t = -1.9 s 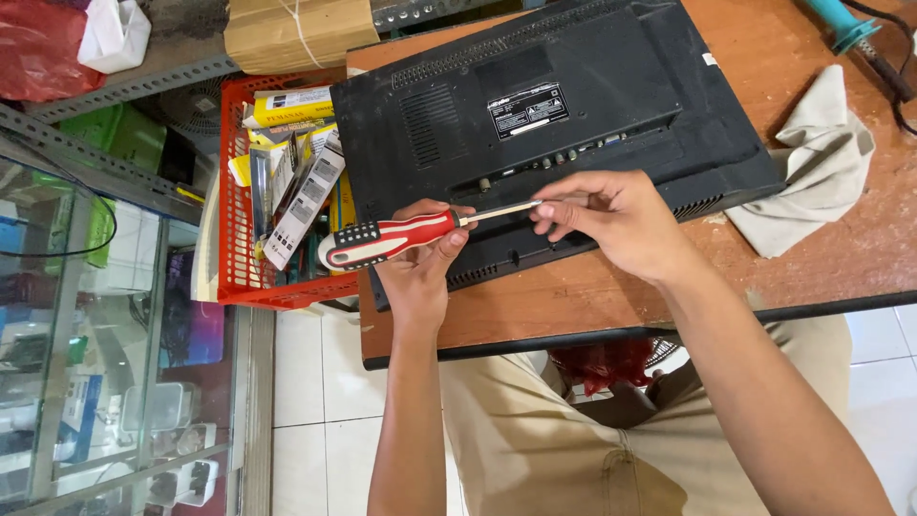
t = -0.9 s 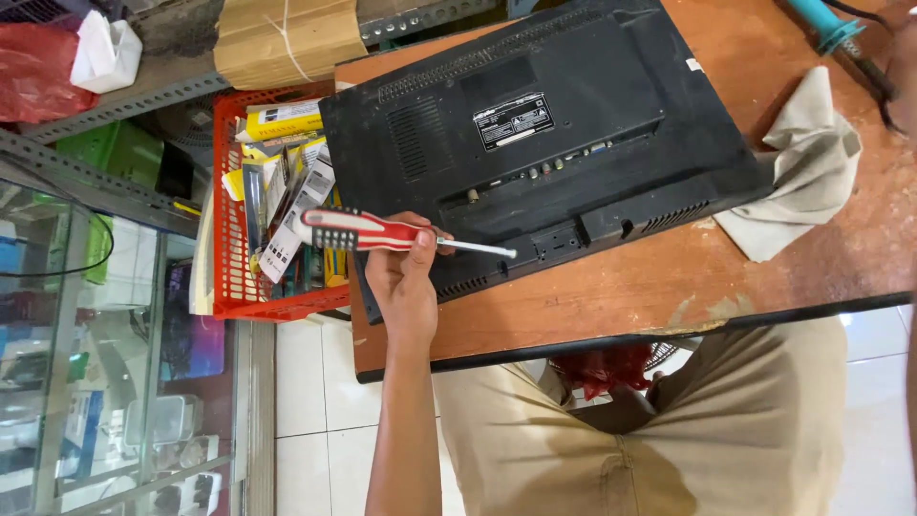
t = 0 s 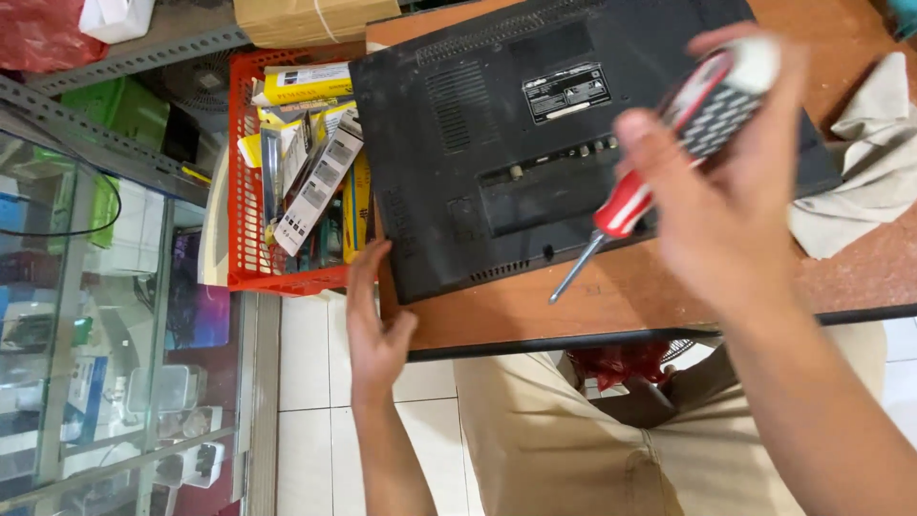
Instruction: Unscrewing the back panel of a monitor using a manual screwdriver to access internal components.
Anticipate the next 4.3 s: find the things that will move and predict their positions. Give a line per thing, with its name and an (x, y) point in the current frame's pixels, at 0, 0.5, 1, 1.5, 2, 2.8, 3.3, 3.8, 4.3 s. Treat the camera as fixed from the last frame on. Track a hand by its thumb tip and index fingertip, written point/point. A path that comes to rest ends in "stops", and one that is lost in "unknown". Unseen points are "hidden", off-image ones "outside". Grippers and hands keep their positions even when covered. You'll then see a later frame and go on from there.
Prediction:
red, white and black screwdriver: (662, 169) (395, 219) (349, 247) (380, 238) (311, 241) (349, 255) (363, 263) (333, 251) (299, 253)
left hand: (401, 307)/(381, 243) (425, 299)/(382, 254) (427, 299)/(386, 262) (430, 297)/(386, 261) (429, 300)/(401, 275) (424, 297)/(384, 259) (426, 298)/(384, 259) (425, 297)/(384, 260) (398, 282)/(396, 268)
right hand: (623, 114)/(691, 56) (351, 188)/(377, 183) (297, 241)/(316, 247) (370, 215)/(376, 250) (262, 240)/(313, 284) (307, 235)/(340, 249) (330, 239)/(352, 261) (315, 260)/(352, 250) (294, 286)/(323, 279)

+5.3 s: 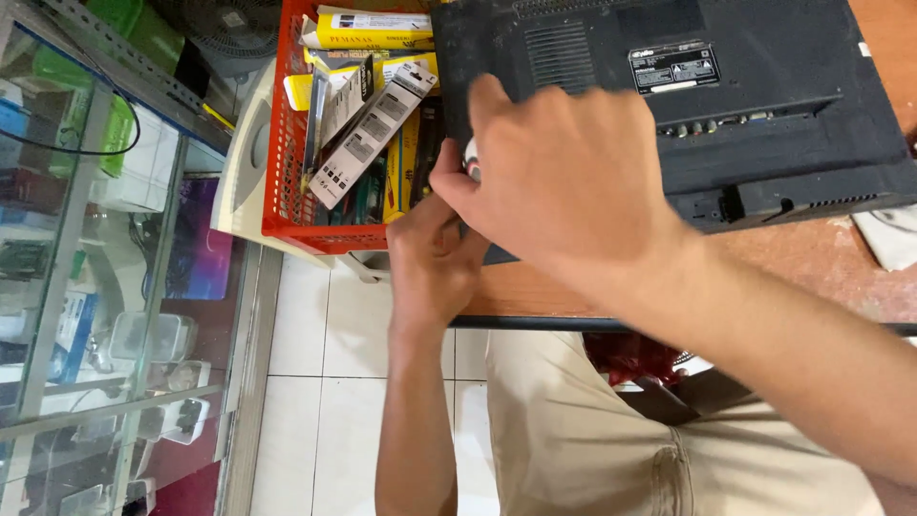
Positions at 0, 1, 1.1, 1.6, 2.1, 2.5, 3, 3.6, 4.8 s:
red, white and black screwdriver: (471, 169) (471, 184) (482, 172) (487, 185) (479, 181) (469, 186) (489, 191) (464, 183) (504, 200)
left hand: (478, 222)/(471, 226) (489, 208)/(471, 203) (495, 206)/(474, 188) (510, 209)/(490, 186) (510, 200)/(475, 183) (491, 209)/(472, 210) (501, 213)/(489, 177) (475, 213)/(476, 186) (469, 251)/(473, 221)
right hand: (459, 142)/(508, 140) (477, 215)/(476, 170) (450, 192)/(510, 146) (484, 214)/(486, 177) (511, 202)/(501, 181) (506, 190)/(492, 182) (513, 206)/(518, 197) (453, 183)/(489, 158) (494, 202)/(543, 176)

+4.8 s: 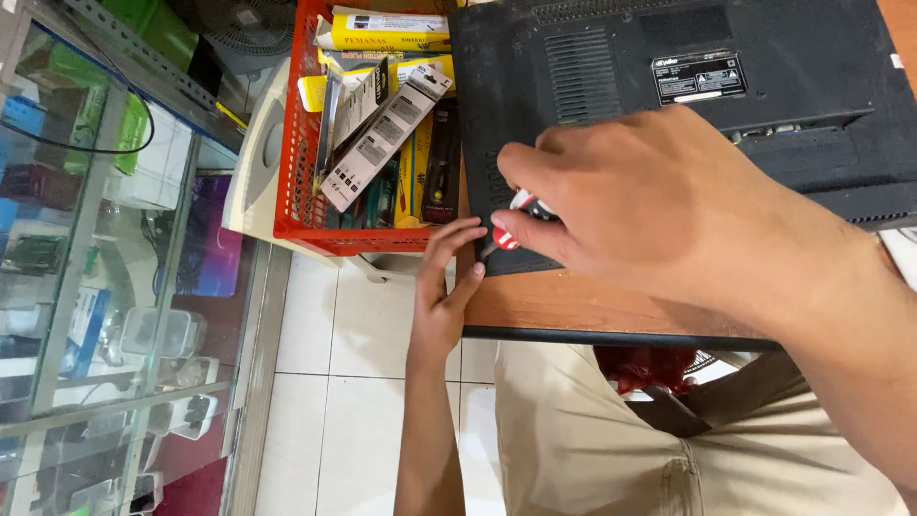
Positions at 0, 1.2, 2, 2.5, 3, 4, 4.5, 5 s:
red, white and black screwdriver: (520, 215) (469, 238) (467, 223) (495, 225) (502, 225) (476, 233) (496, 233) (491, 230)
left hand: (481, 262)/(486, 231) (471, 259)/(471, 231) (465, 282)/(475, 263) (471, 279)/(480, 260) (460, 280)/(477, 259) (454, 273)/(476, 261) (451, 275)/(475, 260) (444, 279)/(473, 258)
right hand: (510, 216)/(561, 191) (442, 249)/(475, 205) (447, 224)/(450, 162) (515, 217)/(491, 192) (485, 227)/(504, 180) (459, 212)/(511, 204) (469, 194)/(524, 181) (465, 182)/(521, 174)

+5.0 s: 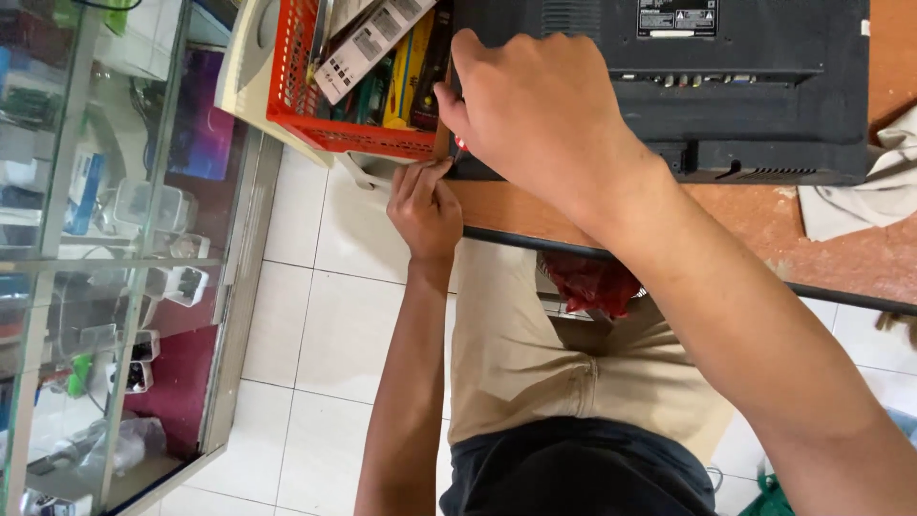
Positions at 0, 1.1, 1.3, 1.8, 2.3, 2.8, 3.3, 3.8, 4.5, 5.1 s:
red, white and black screwdriver: (461, 132) (468, 123) (469, 126) (469, 127) (474, 114) stops
right hand: (444, 85)/(492, 85) (446, 86)/(495, 66) (450, 83)/(500, 67) (469, 126)/(482, 97) (468, 96)/(503, 81) (469, 97)/(496, 82) (465, 90)/(493, 69) (465, 91)/(492, 73) (469, 95)/(498, 71) (473, 100)/(503, 79)

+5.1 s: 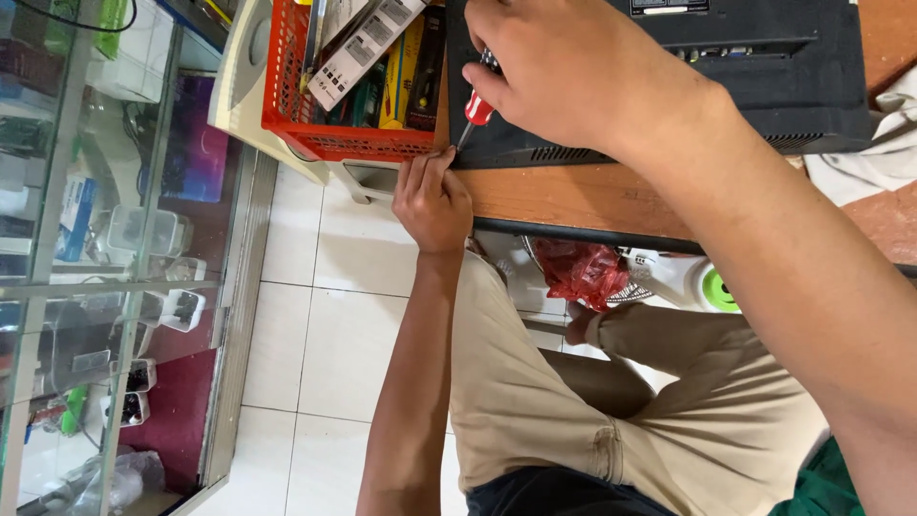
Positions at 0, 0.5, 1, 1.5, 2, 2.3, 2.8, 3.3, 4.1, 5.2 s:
red, white and black screwdriver: (484, 89) (486, 87) (495, 69) (461, 89) (471, 91) (478, 88) (470, 74) (465, 95) (455, 118) (475, 100)
left hand: (430, 166)/(453, 152) (434, 167)/(454, 152) (440, 168)/(454, 152) (448, 166)/(452, 150) (453, 169)/(454, 152) (454, 171)/(454, 149) (453, 172)/(452, 148) (452, 171)/(454, 150) (452, 173)/(451, 154) (455, 162)/(455, 149)
right hand: (476, 71)/(506, 48) (482, 105)/(486, 79) (452, 58)/(486, 13) (462, 113)/(458, 107) (461, 87)/(480, 51) (481, 84)/(483, 45) (449, 114)/(469, 47) (427, 92)/(478, 36) (485, 132)/(453, 98) (470, 123)/(487, 85)

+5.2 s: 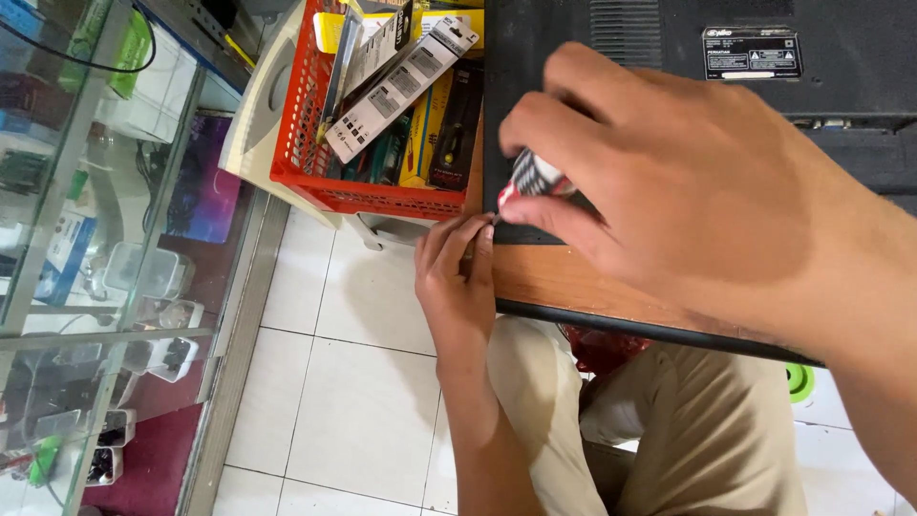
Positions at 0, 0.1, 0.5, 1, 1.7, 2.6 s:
red, white and black screwdriver: (532, 175) (520, 195) (532, 160) (512, 149) (496, 139) (512, 138)
right hand: (522, 203)/(550, 158) (549, 215)/(508, 175) (545, 188)/(508, 123) (454, 159)/(512, 107) (508, 151)/(457, 45) (515, 127)/(487, 66)

